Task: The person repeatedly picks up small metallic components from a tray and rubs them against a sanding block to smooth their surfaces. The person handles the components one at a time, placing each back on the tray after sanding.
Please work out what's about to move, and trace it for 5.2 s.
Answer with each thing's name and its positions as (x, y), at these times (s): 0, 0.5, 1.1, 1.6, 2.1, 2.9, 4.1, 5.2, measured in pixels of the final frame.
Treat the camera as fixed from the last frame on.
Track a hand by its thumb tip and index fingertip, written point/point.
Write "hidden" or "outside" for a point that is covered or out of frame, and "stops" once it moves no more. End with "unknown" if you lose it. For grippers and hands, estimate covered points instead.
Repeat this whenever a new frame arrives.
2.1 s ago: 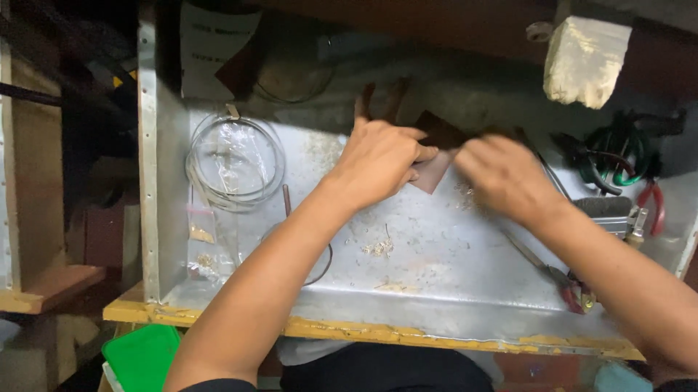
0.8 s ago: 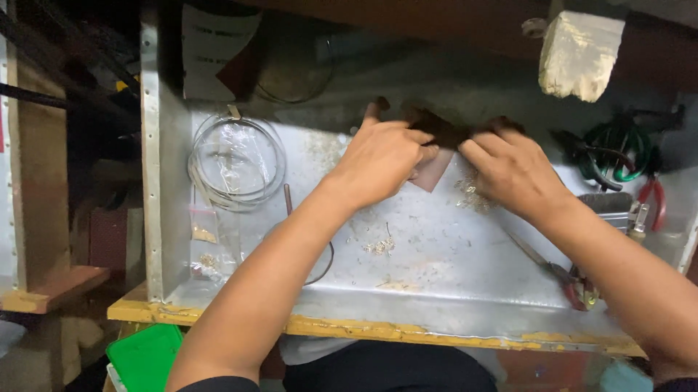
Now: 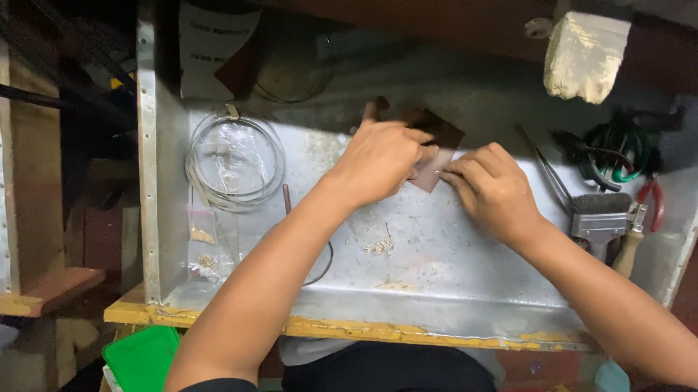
small silver metal component: (438, 172) (439, 172) hidden hidden hidden (438, 187) (497, 189) hidden
left hand: (411, 172)/(422, 162) (410, 172)/(422, 160) (409, 172)/(422, 163) (410, 172)/(420, 161) (408, 171)/(420, 161) (409, 172)/(421, 163) (459, 185)/(462, 173) (419, 174)/(430, 163)
right hand: (444, 171)/(451, 170) (445, 183)/(444, 179) (445, 190)/(455, 185) (429, 215)/(439, 206) (456, 173)/(455, 174) (440, 184)/(441, 181) (508, 192)/(502, 190) (373, 249)/(379, 247)

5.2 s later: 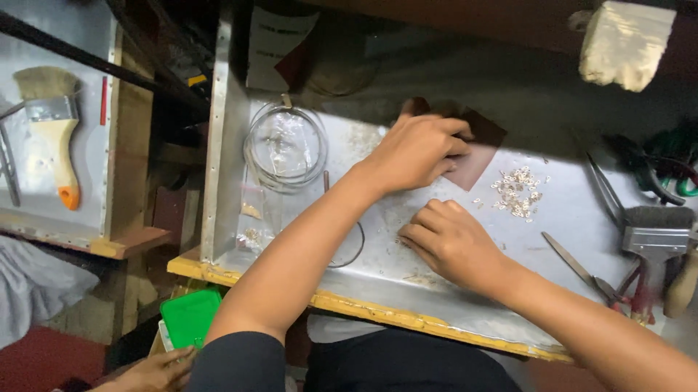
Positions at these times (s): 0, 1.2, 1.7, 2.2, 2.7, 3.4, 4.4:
small silver metal component: (400, 238) (476, 172) (470, 182) hidden hidden hidden (473, 170)
right hand: (402, 238)/(407, 236) (481, 182)/(481, 177) (478, 199)/(480, 192) (489, 181)/(490, 177) (492, 173)/(498, 173) (498, 167)/(498, 165) (481, 173)/(479, 175)

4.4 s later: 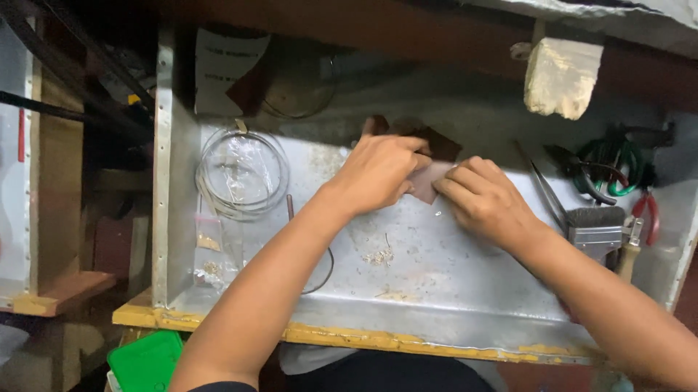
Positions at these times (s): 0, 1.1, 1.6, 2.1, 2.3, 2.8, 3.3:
small silver metal component: (434, 183) (422, 187) (434, 173) (446, 160) hidden hidden hidden
right hand: (442, 186)/(441, 187) (426, 201)/(432, 197) (450, 176)/(460, 180) (460, 170)/(459, 169) (440, 193)/(442, 197) (426, 212)/(433, 207) (431, 209)/(429, 211)

